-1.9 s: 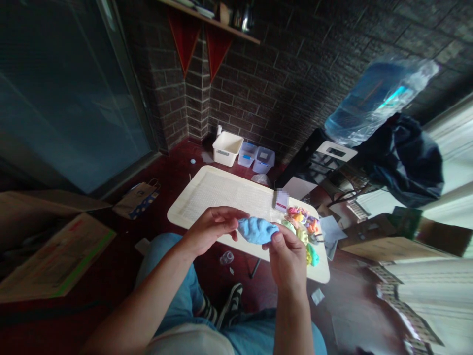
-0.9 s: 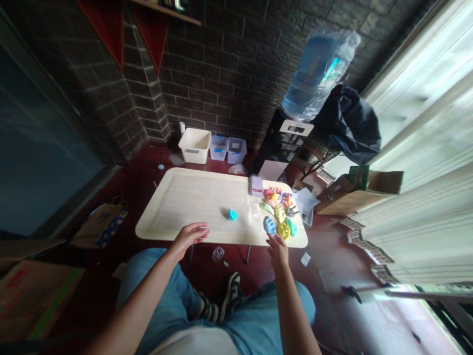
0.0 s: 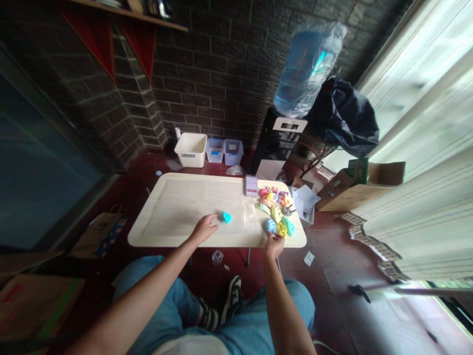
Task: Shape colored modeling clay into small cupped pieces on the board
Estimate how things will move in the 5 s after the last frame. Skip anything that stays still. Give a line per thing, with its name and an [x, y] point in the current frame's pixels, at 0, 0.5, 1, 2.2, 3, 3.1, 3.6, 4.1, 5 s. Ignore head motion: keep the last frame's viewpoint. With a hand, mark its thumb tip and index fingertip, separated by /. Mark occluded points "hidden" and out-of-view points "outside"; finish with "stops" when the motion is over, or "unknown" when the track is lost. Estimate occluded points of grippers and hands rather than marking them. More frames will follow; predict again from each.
teal clay lump: [226, 217] [226, 213] [203, 229] [221, 235] [194, 242] [191, 244] [203, 241] [211, 245] [194, 248]
left hand: [221, 224]/[220, 218] [230, 209]/[230, 207] [206, 209]/[209, 223] [192, 218]/[209, 216] [189, 217]/[195, 242] [189, 214]/[191, 242] [190, 214]/[215, 215] [195, 214]/[215, 211] [201, 217]/[197, 241]
right hand: [273, 232]/[276, 232] [259, 242]/[258, 245] [240, 241]/[240, 245] [238, 204]/[221, 233] [217, 218]/[210, 214] [213, 223]/[209, 217] [207, 222]/[187, 238] [220, 205]/[216, 238] [225, 209]/[214, 208]

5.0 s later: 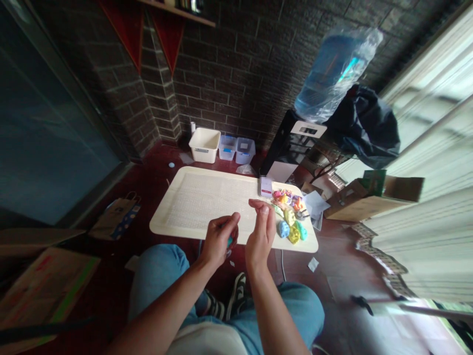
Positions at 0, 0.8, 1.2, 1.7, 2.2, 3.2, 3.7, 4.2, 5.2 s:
teal clay lump: [229, 242] [221, 241] [218, 241] [225, 235] [221, 235] [214, 233] [218, 232] [221, 231] hidden
right hand: [265, 209]/[252, 206] [223, 209]/[227, 188] [220, 216]/[225, 197] [229, 198]/[224, 182] [224, 225]/[226, 193] [217, 208]/[218, 185] [204, 215]/[210, 187] [244, 198]/[235, 185] [200, 220]/[204, 193]

